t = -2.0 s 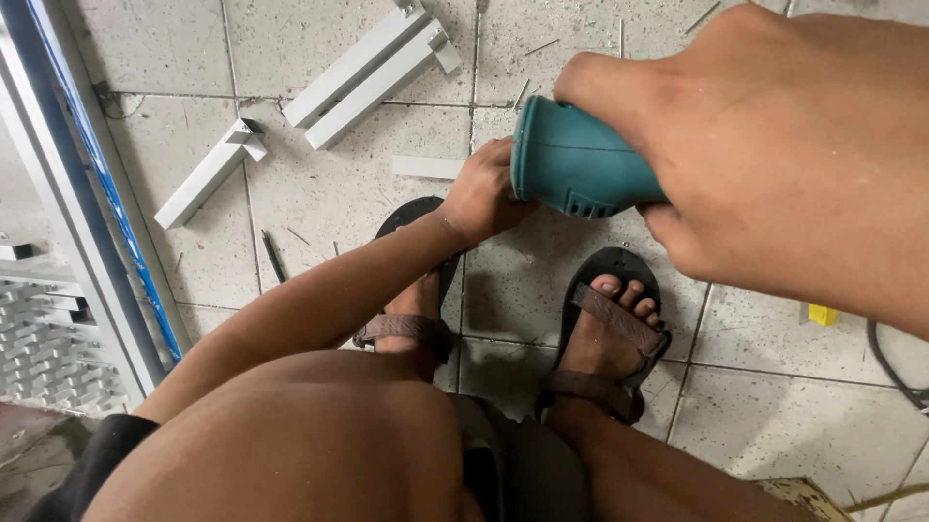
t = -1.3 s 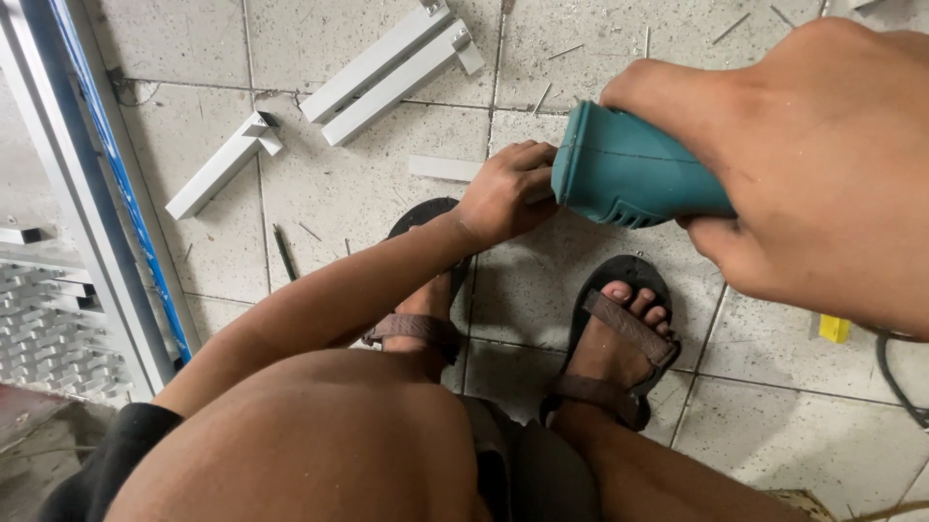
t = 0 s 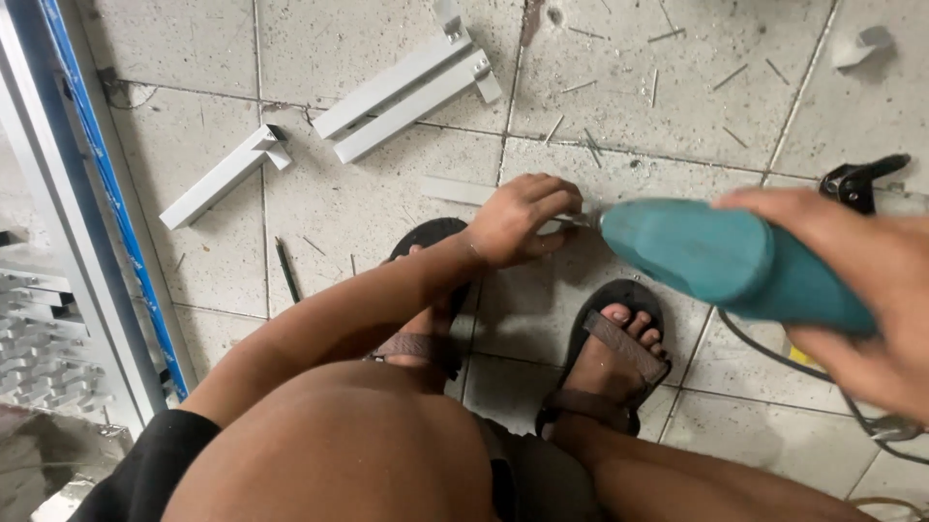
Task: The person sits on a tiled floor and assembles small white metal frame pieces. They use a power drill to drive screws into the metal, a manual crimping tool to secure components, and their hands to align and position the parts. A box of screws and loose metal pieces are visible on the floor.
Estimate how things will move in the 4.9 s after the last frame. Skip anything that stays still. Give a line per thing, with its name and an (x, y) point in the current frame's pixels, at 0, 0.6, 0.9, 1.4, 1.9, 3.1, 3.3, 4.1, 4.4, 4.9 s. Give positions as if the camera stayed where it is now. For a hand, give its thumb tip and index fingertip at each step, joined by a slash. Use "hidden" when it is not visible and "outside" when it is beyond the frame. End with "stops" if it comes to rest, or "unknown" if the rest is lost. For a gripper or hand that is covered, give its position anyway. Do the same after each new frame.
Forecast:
teal power drill: (711, 258) (681, 313) (680, 324) (666, 312) (655, 294) (741, 362) (749, 355) (783, 324) stops
black rivet tool with yellow handles: (849, 196) (849, 196) (849, 196) (849, 196) (849, 196) (849, 196) (849, 196) (849, 196) outside (497, 215)
white metal frame piece: (479, 194) (482, 196) (483, 201) (483, 202) (484, 200) (482, 195) (478, 194) (484, 199) (486, 177) (486, 177)
left hand: (562, 232)/(575, 207) (562, 222)/(571, 207) (564, 226)/(573, 213) (566, 229)/(575, 217) (565, 229)/(576, 213) (568, 219)/(573, 210) (571, 211)/(569, 211) (585, 223)/(590, 207) (607, 243)/(610, 149) (481, 250)/(490, 213)
right hand: (810, 324)/(728, 195) (759, 452)/(692, 354) (744, 450)/(685, 365) (720, 431)/(669, 351) (720, 387)/(666, 334) (806, 410)/(821, 392) unknown

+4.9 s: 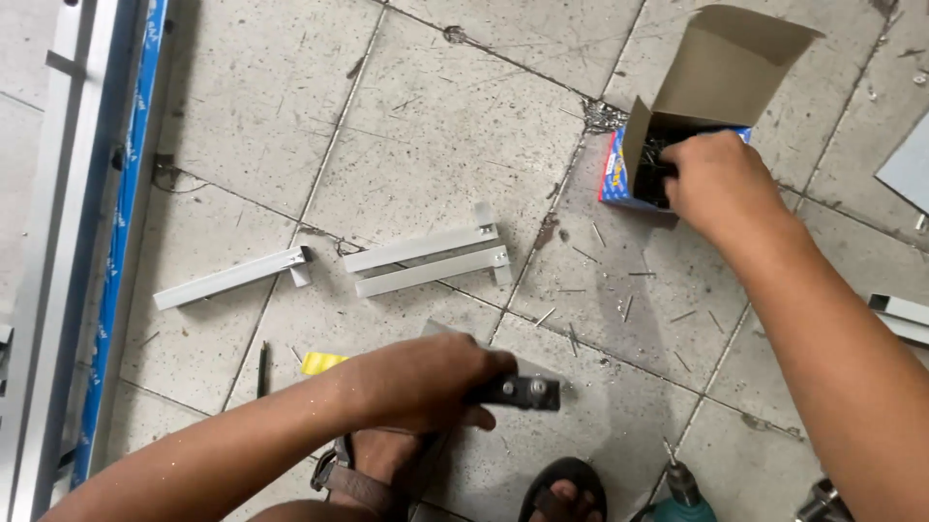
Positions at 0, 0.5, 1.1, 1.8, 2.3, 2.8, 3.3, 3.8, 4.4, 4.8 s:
black rivet tool with yellow handles: (493, 389) (519, 406) (554, 450) (692, 377) (620, 445) (607, 449) (606, 446) (603, 435) (599, 462) (599, 451)
small silver rivet: hidden hidden (611, 432) (635, 258) (573, 361) (552, 368) hidden hidden hidden hidden
left hand: (484, 427)/(496, 394) (499, 447)/(497, 405) (517, 471)/(528, 434) (694, 423)/(707, 367) (541, 391)/(556, 360) (538, 376)/(543, 368) (531, 376)/(543, 366) (532, 378)/(539, 365) (557, 429)/(573, 423) (560, 438)/(586, 431)
right hand: (682, 181)/(673, 165) (671, 208)/(674, 199) (631, 438)/(624, 422) (608, 479)/(594, 443) outside/(630, 496) (630, 515)/(620, 498) (630, 506)/(641, 497) (609, 486)/(630, 497) outside/(648, 497) outside/(642, 494)

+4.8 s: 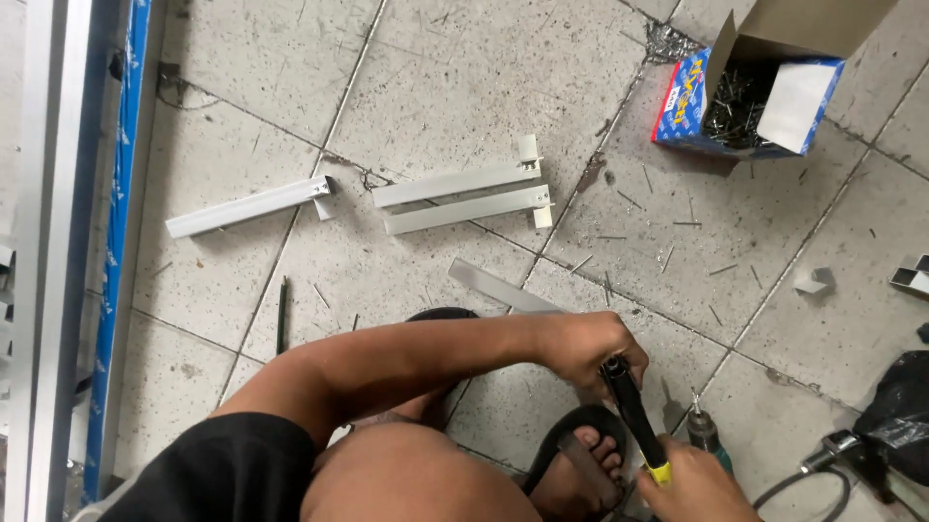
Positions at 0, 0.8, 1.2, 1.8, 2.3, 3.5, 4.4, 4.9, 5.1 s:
black rivet tool with yellow handles: (633, 413) (643, 417) (637, 414) (786, 386) (729, 341) stops
white metal frame piece: (523, 299) (525, 309) (553, 382) (520, 348) (543, 323) (538, 319) (552, 326) (700, 413) (700, 414)
left hand: (596, 399)/(625, 394) (604, 405)/(627, 392) (602, 402)/(625, 394) (558, 416)/(573, 393) (575, 368)/(598, 356) (592, 369)/(575, 367) (592, 373)/(613, 351) (721, 484)/(787, 435) (734, 492)/(802, 449)
right hand: (648, 485)/(656, 455) (636, 478)/(653, 467) (643, 458)/(666, 437) (783, 438)/(802, 429) outside/(750, 521) (590, 373)/(597, 360) (600, 380)/(613, 366) (715, 481)/(759, 452) (719, 482)/(767, 454)

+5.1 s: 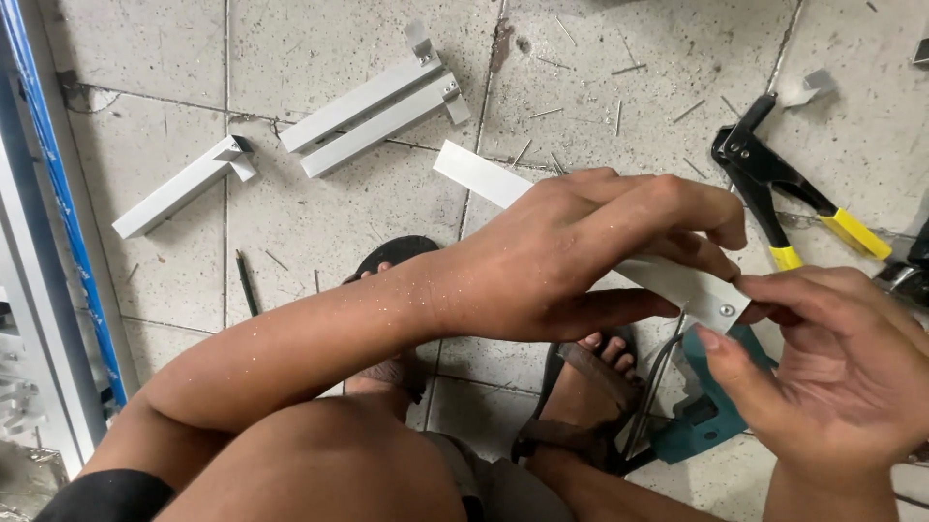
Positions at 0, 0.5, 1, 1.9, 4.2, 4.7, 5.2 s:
teal power drill: (711, 394) (711, 394) (711, 394) (711, 394) (703, 360) hidden hidden
white metal frame piece: (581, 232) (462, 188) (454, 190) (461, 186) (476, 204) (470, 197) (473, 204)
small silver rivet: (726, 309) (578, 247) hidden hidden hidden hidden hidden
left hand: (668, 327)/(717, 233) (559, 245)/(572, 224) (543, 231)/(542, 213) (546, 225)/(540, 226) (537, 248)/(557, 234) (542, 226)/(543, 230) (542, 233)/(552, 233)
right hand: (711, 335)/(766, 283) (582, 261)/(593, 228) (561, 234)/(559, 209) (764, 415)/(778, 416) (793, 409)/(830, 429) unknown

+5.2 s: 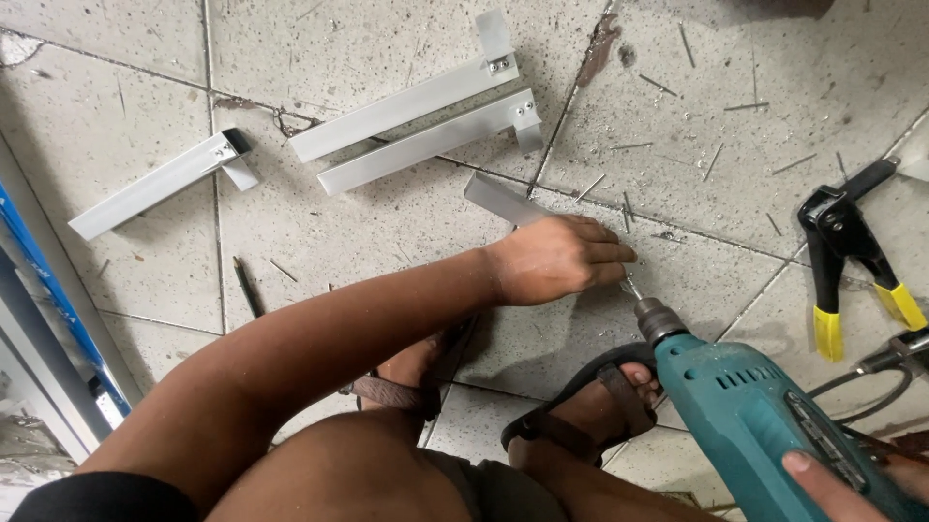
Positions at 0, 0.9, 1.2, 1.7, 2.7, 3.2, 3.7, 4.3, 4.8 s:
teal power drill: hidden (756, 429) (754, 427) (749, 428) (740, 417) (857, 405) (755, 390) stops
black rivet tool with yellow handles: (840, 244) (840, 244) (840, 244) (840, 244) (840, 244) (840, 244) (840, 244) (886, 261) (608, 330)
white metal frame piece: (523, 213) (520, 217) (518, 215) (519, 217) (524, 215) (527, 222) (547, 255) (563, 238) (563, 238)
left hand: (611, 270)/(619, 266) (600, 285)/(621, 268) (598, 282)/(620, 264) (602, 279)/(616, 270) (602, 283)/(626, 269) (624, 283)/(622, 279) (623, 305)/(677, 273) (678, 416)/(677, 392) (623, 398)/(602, 349)

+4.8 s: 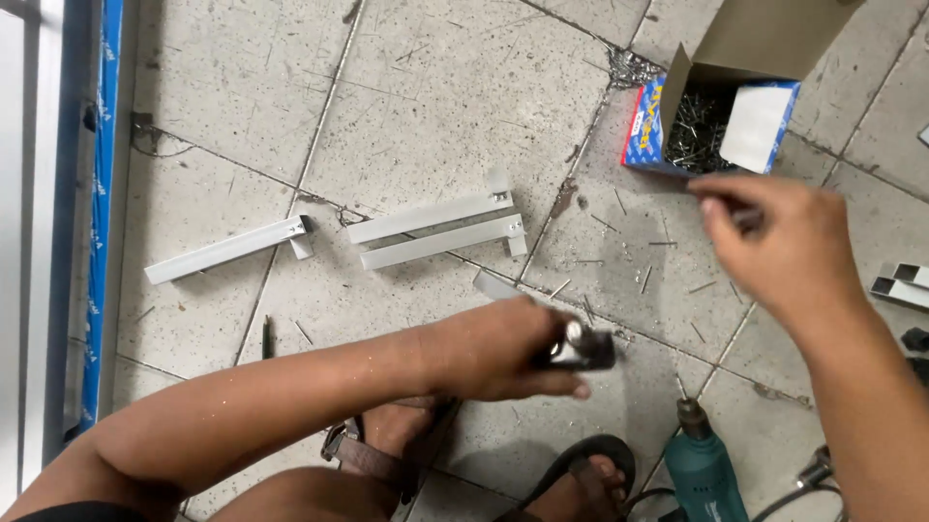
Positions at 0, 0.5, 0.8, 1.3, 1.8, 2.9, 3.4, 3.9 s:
black rivet tool with yellow handles: (566, 348) (534, 383) (556, 386) (589, 413) (759, 362) (642, 415) (648, 401) (635, 386)
white metal frame piece: (520, 297) (520, 297) (520, 297) (520, 297) (520, 297) (499, 288) (500, 289) (500, 303)
small silver rivet: hidden hidden (638, 276) (666, 425) (748, 332) hidden hidden hidden
left hand: (575, 393)/(562, 370) (525, 421)/(513, 386) (551, 425)/(536, 377) (581, 451)/(570, 412) (841, 463)/(794, 402) (566, 341)/(579, 319) (572, 331)/(579, 319) (550, 366)/(601, 328)
right hand: (710, 219)/(690, 192) (705, 144)/(698, 115) (677, 258)/(678, 245) (679, 428)/(684, 411) (620, 432)/(623, 409) (664, 462)/(642, 475) (672, 449)/(674, 487) (654, 433)/(678, 438)

